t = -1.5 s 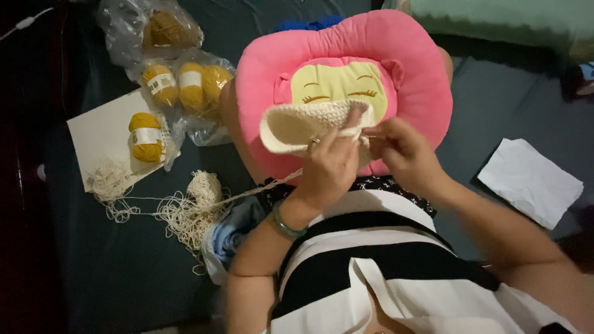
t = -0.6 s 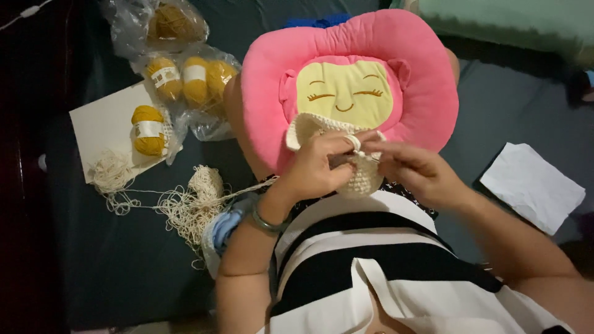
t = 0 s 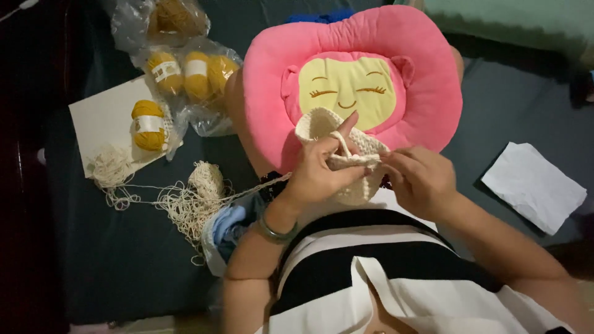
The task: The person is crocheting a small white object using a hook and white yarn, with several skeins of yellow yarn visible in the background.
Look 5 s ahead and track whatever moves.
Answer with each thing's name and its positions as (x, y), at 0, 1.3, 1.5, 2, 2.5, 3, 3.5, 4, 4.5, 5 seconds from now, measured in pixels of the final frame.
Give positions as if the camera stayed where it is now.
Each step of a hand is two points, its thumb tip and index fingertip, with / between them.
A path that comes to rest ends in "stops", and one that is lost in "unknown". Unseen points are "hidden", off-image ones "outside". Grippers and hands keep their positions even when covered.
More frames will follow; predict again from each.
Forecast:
white crocheted piece: (351, 158) (347, 164) (347, 164) (344, 159) (316, 127) (340, 159) (321, 140) (346, 169) (333, 166) (347, 170)
metal crochet hook: (381, 157) (382, 170) (380, 163) (360, 157) (371, 153) (383, 149) (380, 158) (376, 166) (381, 174) (377, 165)
white working yarn: (260, 186) (253, 191) (252, 190) (228, 199) (266, 182) (238, 194) (265, 190) (254, 193) stops
left hand: (365, 174)/(359, 160) (366, 178)/(346, 166) (366, 183)/(366, 171) (349, 166)/(363, 138) (356, 137)/(363, 107) (352, 158)/(352, 112) (358, 158)/(371, 132) (369, 181)/(366, 142) (349, 184)/(338, 176) (364, 179)/(367, 168)
right hand: (381, 167)/(381, 154) (404, 172)/(383, 161) (393, 170)/(369, 157) (409, 154)/(373, 154) (378, 145)/(367, 137) (386, 157)/(369, 146) (379, 161)/(369, 142) (392, 166)/(385, 163) (394, 176)/(392, 172) (398, 174)/(373, 158)

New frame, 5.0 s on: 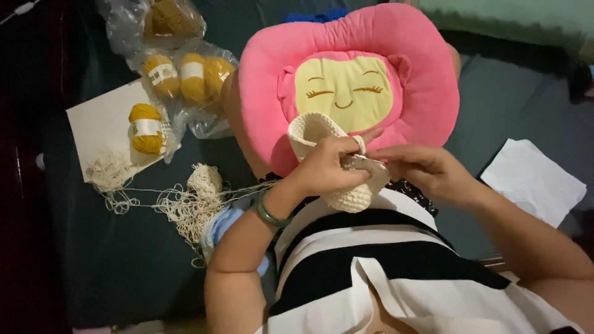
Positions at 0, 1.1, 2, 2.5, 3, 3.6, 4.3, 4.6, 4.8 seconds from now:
white crocheted piece: (345, 167) (318, 129) (346, 162) (345, 159) (333, 138) (325, 134) (352, 158) (348, 162) (345, 165)
metal crochet hook: (376, 161) hidden (369, 155) (357, 158) hidden hidden (363, 158) (372, 160) (370, 159)
white working yarn: (252, 188) (264, 182) (243, 187) (241, 187) (258, 183) (261, 185) (253, 184) (256, 184) (251, 187)
left hand: (363, 176)/(366, 165) (359, 140)/(350, 104) (350, 167)/(353, 161) (344, 168)/(348, 157) (357, 161)/(362, 145) (353, 153)/(350, 122) (346, 165)/(357, 160) (360, 168)/(366, 153) (356, 165)/(357, 159)
right hand: (397, 171)/(372, 155) (377, 144)/(368, 146) (403, 158)/(387, 159) (382, 161)/(359, 154) (401, 157)/(369, 151) (376, 154)/(364, 143) (407, 160)/(374, 160) (396, 168)/(366, 156) (382, 165)/(362, 147)

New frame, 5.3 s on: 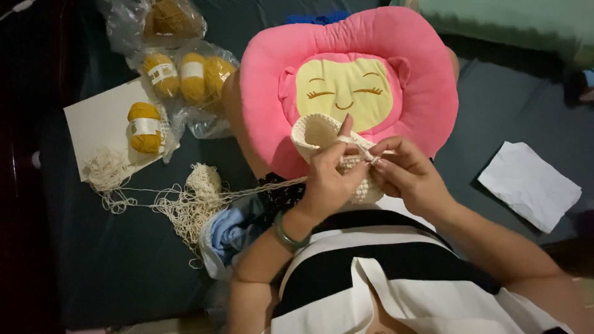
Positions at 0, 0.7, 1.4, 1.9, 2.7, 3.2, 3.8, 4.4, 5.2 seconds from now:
white crocheted piece: (334, 150) (354, 172) (339, 172) (351, 171) (361, 175) (354, 174) (334, 118) (355, 173) (360, 155)
metal crochet hook: (375, 163) (381, 165) (386, 173) (382, 161) (364, 158) (363, 166) (377, 160) (394, 154) hidden
white working yarn: (266, 187) (261, 186) (256, 187) (262, 184) (248, 191) (248, 189) (263, 183) (234, 194) (258, 177)
left hand: (364, 166)/(367, 149) (371, 179)/(368, 163) (354, 186)/(343, 177) (371, 170)/(344, 164) (359, 174)/(344, 173) (354, 171)/(351, 169) (350, 134)/(338, 103) (351, 161)/(343, 161) (357, 139)/(380, 103)
right hand: (380, 162)/(371, 148) (406, 166)/(393, 167) (406, 177)/(399, 170) (401, 163)/(380, 154) (394, 160)/(371, 155) (408, 162)/(374, 162) (378, 136)/(363, 133) (403, 152)/(368, 152) (405, 153)/(381, 138)

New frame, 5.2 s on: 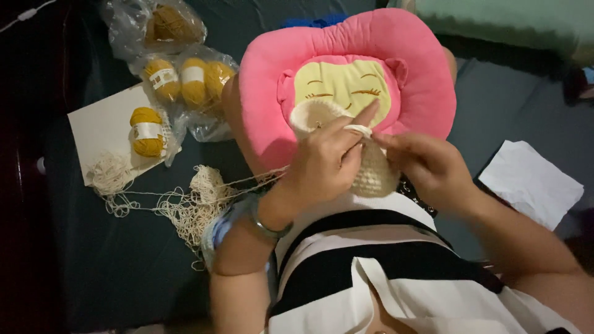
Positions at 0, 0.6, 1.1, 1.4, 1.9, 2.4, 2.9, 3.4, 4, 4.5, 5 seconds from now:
white crocheted piece: (357, 156) (349, 123) (339, 130) (338, 133) (338, 133) (329, 150) (341, 157) (336, 160) (344, 162) (330, 153) (318, 107)
metal crochet hook: hidden hidden hidden hidden hidden hidden (375, 163) (382, 177) (368, 152) (344, 152) (348, 149)
white working yarn: (257, 179) (326, 153) (258, 185) (264, 192) (263, 193) (265, 189) (269, 187) (258, 185) (246, 190) (235, 192) (265, 185)
left hand: (354, 140)/(376, 104) (313, 183)/(322, 171) (341, 177)/(315, 159) (337, 159)/(331, 165) (324, 167)/(327, 153) (355, 173)/(348, 152) (361, 179)/(359, 153) (348, 181)/(349, 182) (343, 166)/(353, 150) (335, 162)/(341, 147) (341, 125)/(338, 113)
right hand: (403, 153)/(378, 139) (381, 155)/(364, 128) (361, 170)/(342, 152) (360, 172)/(341, 153) (366, 171)/(345, 152) (366, 173)/(358, 158) (398, 171)/(387, 167) (418, 175)/(400, 178) (387, 157)/(363, 148) (381, 157)/(359, 152) (361, 127)/(349, 122)

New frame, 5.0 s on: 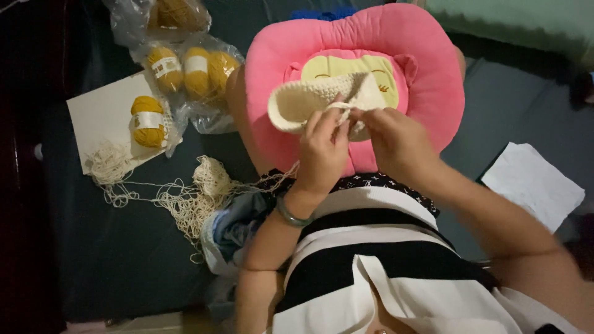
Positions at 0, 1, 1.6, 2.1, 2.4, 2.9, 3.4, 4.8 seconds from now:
white crocheted piece: (325, 102) (352, 143) (353, 158) (349, 161) (356, 162) (355, 163) (361, 165) (347, 112)
metal crochet hook: (355, 146) (361, 142) (375, 156) (383, 169) (380, 164) (385, 164) (380, 158) hidden
white working yarn: (269, 180) (262, 183) (262, 178) (265, 176) (265, 175) (266, 176) (265, 175) (255, 174)
left hand: (348, 122)/(345, 109) (358, 151)/(365, 140) (359, 168)/(360, 156) (348, 176)/(342, 175) (357, 172)/(343, 166) (354, 173)/(345, 171) (367, 173)/(370, 161) (350, 143)/(346, 136)
right hand: (368, 124)/(356, 118) (390, 153)/(371, 143) (397, 161)/(384, 157) (399, 172)/(397, 171) (402, 167)/(390, 168) (407, 168)/(398, 166) (406, 168)/(379, 152) (381, 140)/(365, 137)

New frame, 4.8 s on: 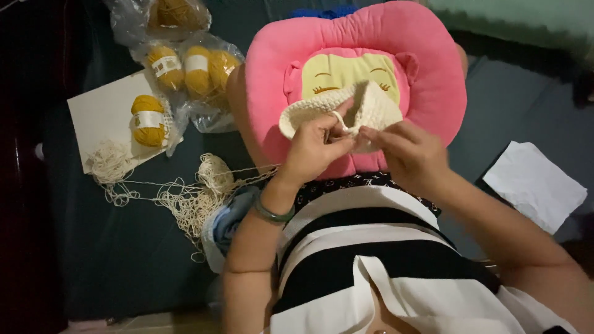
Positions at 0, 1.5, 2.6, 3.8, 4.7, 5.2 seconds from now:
white crocheted piece: (348, 111) (364, 161) (343, 126) (354, 167) (360, 170) (350, 171)
metal crochet hook: hidden (383, 150) hidden (387, 159) (378, 156) (355, 161)
white working yarn: (255, 173) (268, 172) (275, 171) (270, 173) (249, 171) (242, 168)
left hand: (351, 143)/(348, 135) (357, 167)/(350, 168) (361, 152)/(366, 122) (364, 170)/(343, 171) (354, 170)/(365, 153) (339, 168)/(358, 149)
right hand: (383, 139)/(366, 137) (423, 150)/(392, 150) (380, 160)/(377, 158) (405, 162)/(410, 167) (399, 165)/(372, 150) (402, 156)/(367, 157)

